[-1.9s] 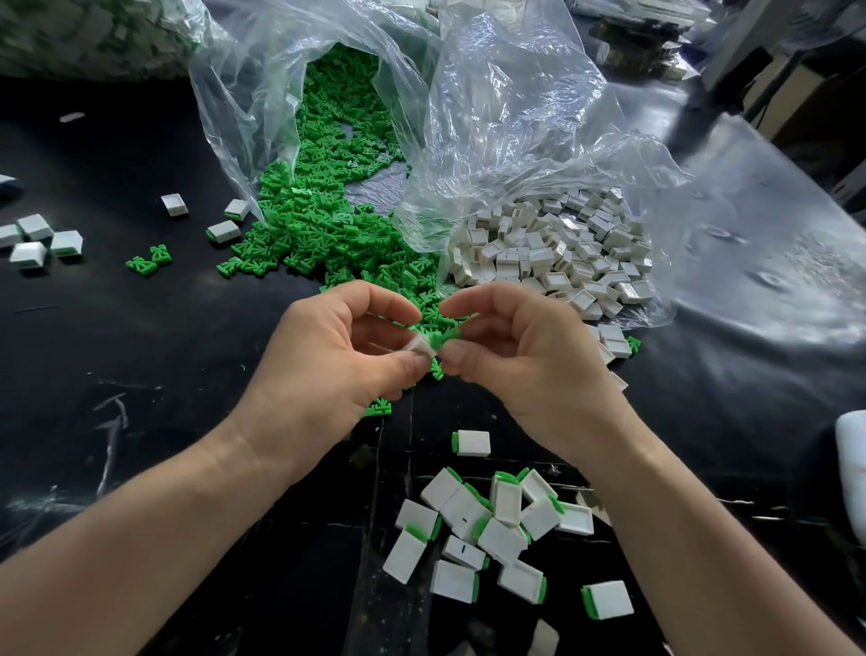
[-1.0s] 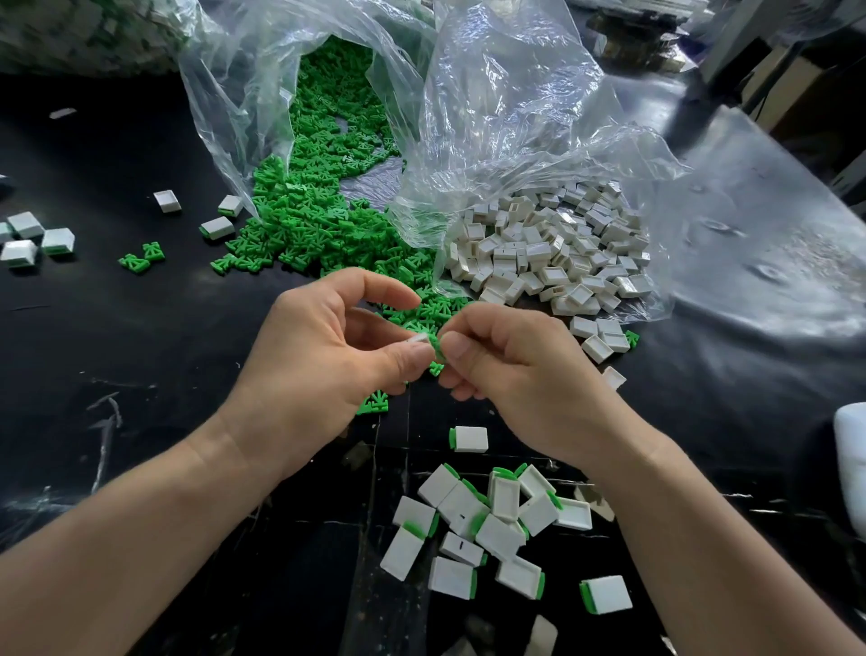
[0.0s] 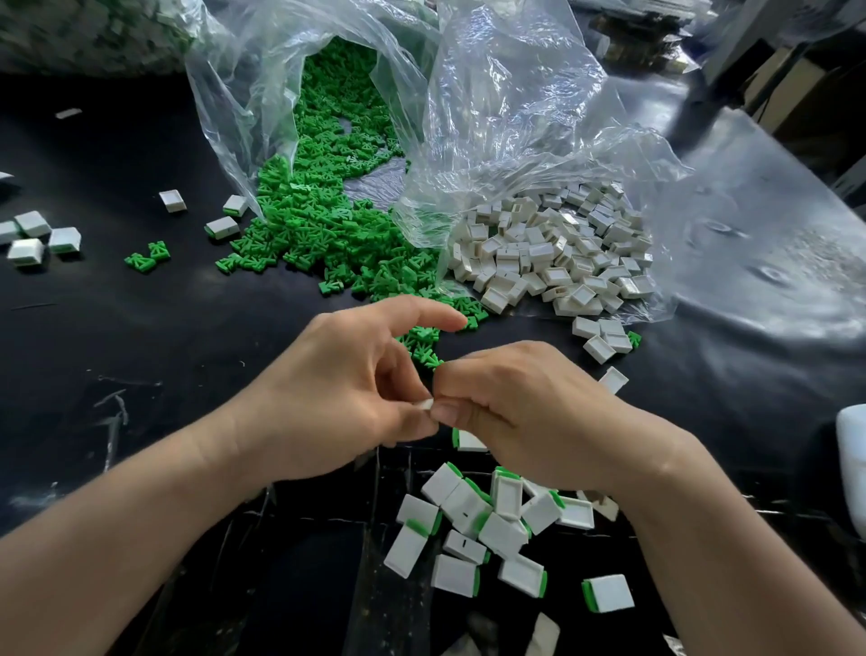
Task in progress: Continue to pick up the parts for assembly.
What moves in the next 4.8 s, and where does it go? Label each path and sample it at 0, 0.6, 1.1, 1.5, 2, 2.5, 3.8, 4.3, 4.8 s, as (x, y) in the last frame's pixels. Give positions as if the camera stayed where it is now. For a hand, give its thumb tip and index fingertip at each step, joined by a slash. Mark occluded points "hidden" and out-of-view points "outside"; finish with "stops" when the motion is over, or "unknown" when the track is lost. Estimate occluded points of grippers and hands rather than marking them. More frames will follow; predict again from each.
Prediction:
white plastic casing: (424, 404) (428, 329) hidden hidden hidden hidden hidden (430, 351) (439, 344)
left hand: (446, 422)/(481, 317) (454, 350)/(452, 276) (454, 358)/(448, 259) (457, 362)/(441, 239) (464, 358)/(434, 223) (458, 353)/(422, 222) (463, 375)/(423, 212) (425, 343)/(435, 252) (431, 342)/(437, 263)
right hand: (418, 394)/(462, 409) (459, 278)/(409, 362) (438, 300)/(347, 339) (427, 301)/(356, 349) (429, 299)/(352, 332) (438, 293)/(352, 328) (431, 294)/(377, 306) (441, 320)/(409, 359) (449, 306)/(376, 357)

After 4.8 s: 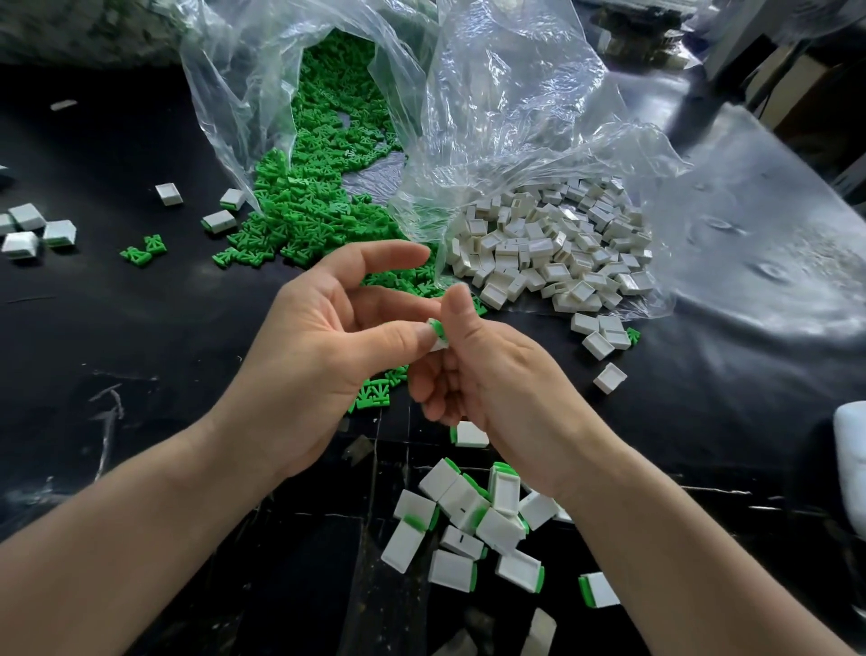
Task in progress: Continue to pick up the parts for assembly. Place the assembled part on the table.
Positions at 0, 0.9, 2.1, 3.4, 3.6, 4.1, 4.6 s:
white plastic casing: (437, 339) hidden (522, 548) stops
green plastic insert: (437, 327) hidden (544, 540) stops
white plastic casing: hidden hidden (579, 288) (412, 335) (414, 331) stops
green plastic insert: hidden hidden hidden hidden (454, 317) (456, 308) (433, 328)
left hand: (429, 337)/(436, 257) (425, 354)/(437, 275) (532, 450)/(518, 404) (424, 353)/(429, 331) (428, 342)/(432, 327) (441, 344)/(435, 326) (439, 343)/(432, 315)
right hand: (447, 301)/(373, 352) (426, 303)/(372, 324) (559, 282)/(574, 244) (420, 359)/(432, 351) (440, 329)/(439, 309) (446, 309)/(454, 302) (427, 332)/(426, 330)

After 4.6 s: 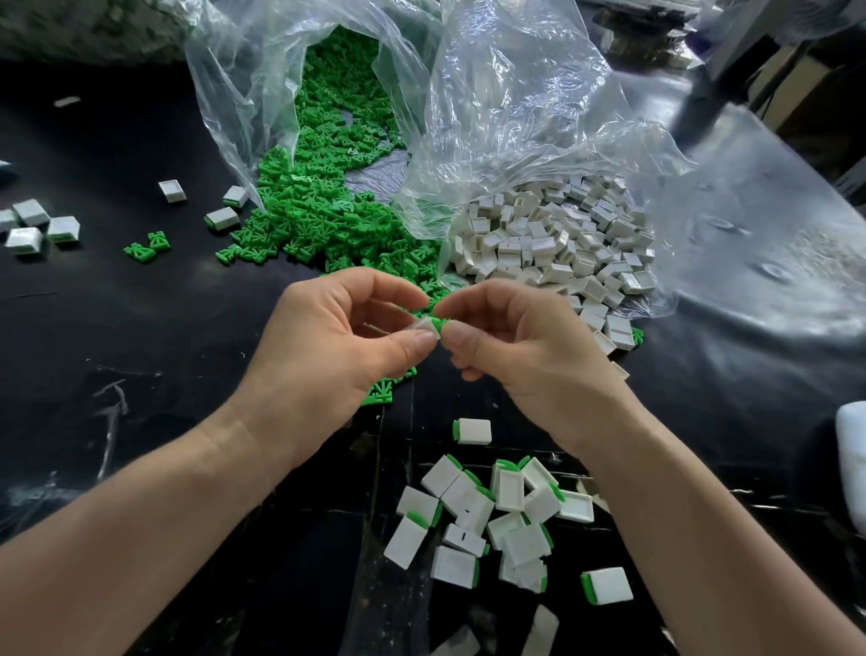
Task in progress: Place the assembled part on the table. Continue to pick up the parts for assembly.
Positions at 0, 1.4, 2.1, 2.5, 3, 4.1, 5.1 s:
white plastic casing: (424, 326) (425, 380) (430, 320) (430, 333) (430, 348) (429, 356) (432, 350)
left hand: (443, 340)/(436, 312) (457, 407)/(479, 308) (451, 339)/(454, 272) (451, 340)/(442, 269) (429, 336)/(443, 268) (424, 348)/(426, 279) (454, 356)/(430, 279)
right hand: (431, 329)/(430, 327) (421, 373)/(452, 394) (462, 269)/(401, 361) (447, 291)/(421, 360) (435, 292)/(404, 365) (419, 304)/(388, 386) (464, 278)/(444, 359)

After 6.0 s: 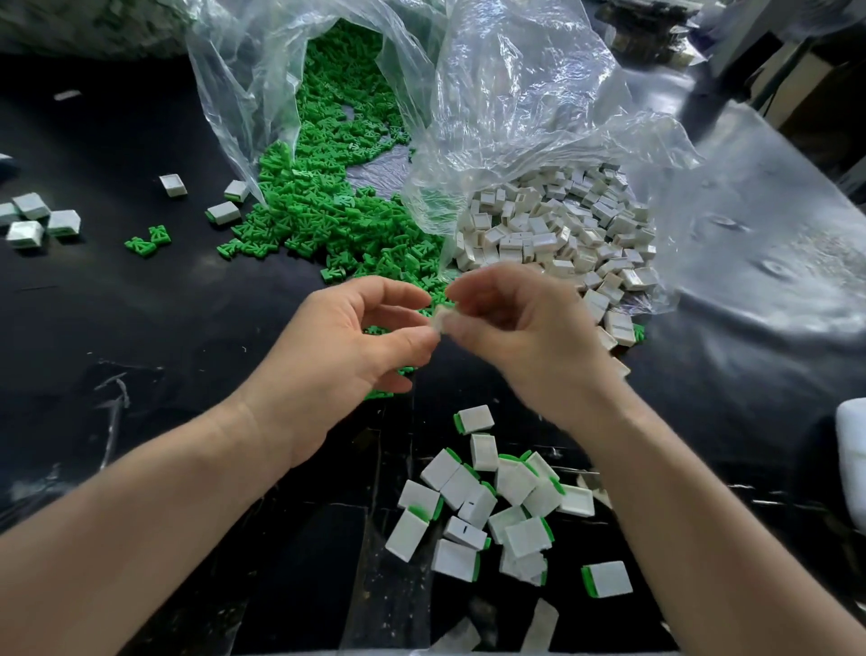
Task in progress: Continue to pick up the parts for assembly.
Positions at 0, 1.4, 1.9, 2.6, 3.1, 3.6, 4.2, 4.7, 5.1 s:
white plastic casing: (442, 319) (429, 329) (427, 329) (407, 315) (427, 325) (423, 327) (433, 329) (426, 314) (427, 324)
green plastic insert: hidden (469, 291) (475, 303) (450, 308) (443, 322) (436, 323) (440, 323) (449, 307) (446, 323)
left hand: (441, 335)/(442, 307) (439, 338)/(430, 326) (445, 345)/(443, 328) (422, 316)/(433, 302) (444, 325)/(435, 320) (440, 336)/(433, 313) (446, 354)/(454, 290) (452, 337)/(446, 310) (455, 346)/(450, 267)
right hand: (431, 323)/(439, 301) (470, 289)/(458, 270) (466, 294)/(450, 271) (443, 306)/(441, 297) (437, 320)/(430, 315) (430, 311)/(440, 349) (426, 327)/(447, 362) (461, 268)/(400, 355) (446, 274)/(416, 353)

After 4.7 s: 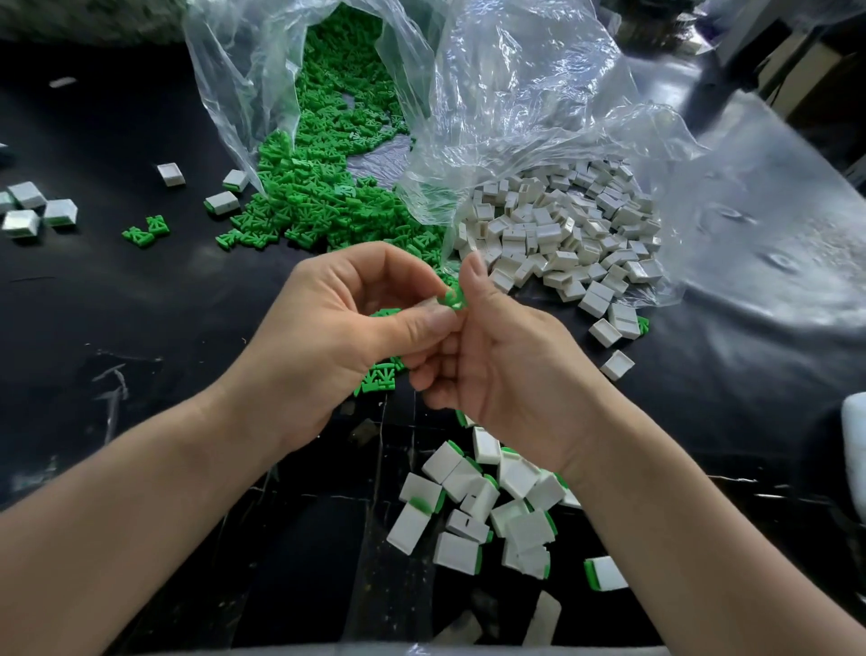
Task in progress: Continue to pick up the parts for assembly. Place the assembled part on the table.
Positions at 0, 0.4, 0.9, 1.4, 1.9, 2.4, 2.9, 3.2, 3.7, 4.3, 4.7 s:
white plastic casing: (429, 304) (430, 315) (433, 320) (437, 325) (424, 339) (424, 338) (424, 337) (439, 326) (538, 372) stops
green plastic insert: (452, 298) (448, 313) (442, 302) (438, 308) hidden hidden hidden (449, 308) (525, 370) stops
white plastic casing: hidden hidden hidden hidden hidden hidden hidden hidden hidden (500, 278) (426, 309)
left hand: (456, 327)/(450, 300) (459, 336)/(453, 256) (475, 326)/(453, 233) (435, 321)/(450, 262) (421, 339)/(443, 279) (419, 342)/(444, 279) (422, 339)/(446, 272) (438, 311)/(442, 260) (507, 392)/(500, 372) (434, 316)/(441, 297) (437, 319)/(431, 297)
right hand: (465, 257)/(402, 346) (449, 263)/(419, 344) (447, 277)/(411, 333) (437, 293)/(417, 345) (416, 310)/(401, 348) (413, 311)/(419, 357) (418, 304)/(389, 338) (457, 256)/(416, 351) (508, 278)/(516, 239) (498, 279)/(496, 252) (435, 335)/(419, 294)

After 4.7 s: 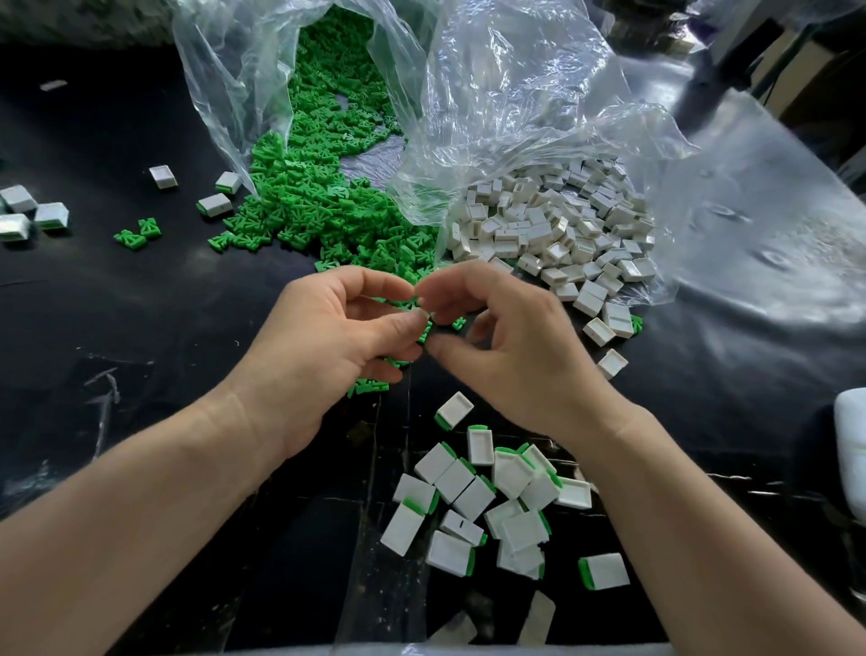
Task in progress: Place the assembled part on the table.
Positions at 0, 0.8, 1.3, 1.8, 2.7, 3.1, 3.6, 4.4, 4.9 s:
white plastic casing: (418, 310) (419, 327) (418, 319) (422, 322) (425, 341) (429, 302) (424, 301) (427, 318) (429, 327)
green plastic insert: hidden (457, 320) (451, 294) (432, 314) (443, 304) (448, 299) (444, 296) (430, 313) hidden
left hand: (430, 320)/(423, 298) (427, 342)/(439, 320) (426, 330)/(427, 300) (433, 328)/(434, 309) (449, 351)/(459, 297) (440, 313)/(440, 267) (449, 328)/(450, 263) (451, 332)/(448, 261) (448, 351)/(450, 262)
right hand: (428, 335)/(412, 294) (457, 318)/(445, 297) (450, 289)/(453, 267) (428, 314)/(424, 302) (432, 338)/(441, 363) (462, 266)/(440, 337) (453, 263)/(390, 351) (423, 286)/(400, 358) (411, 296)/(356, 342)

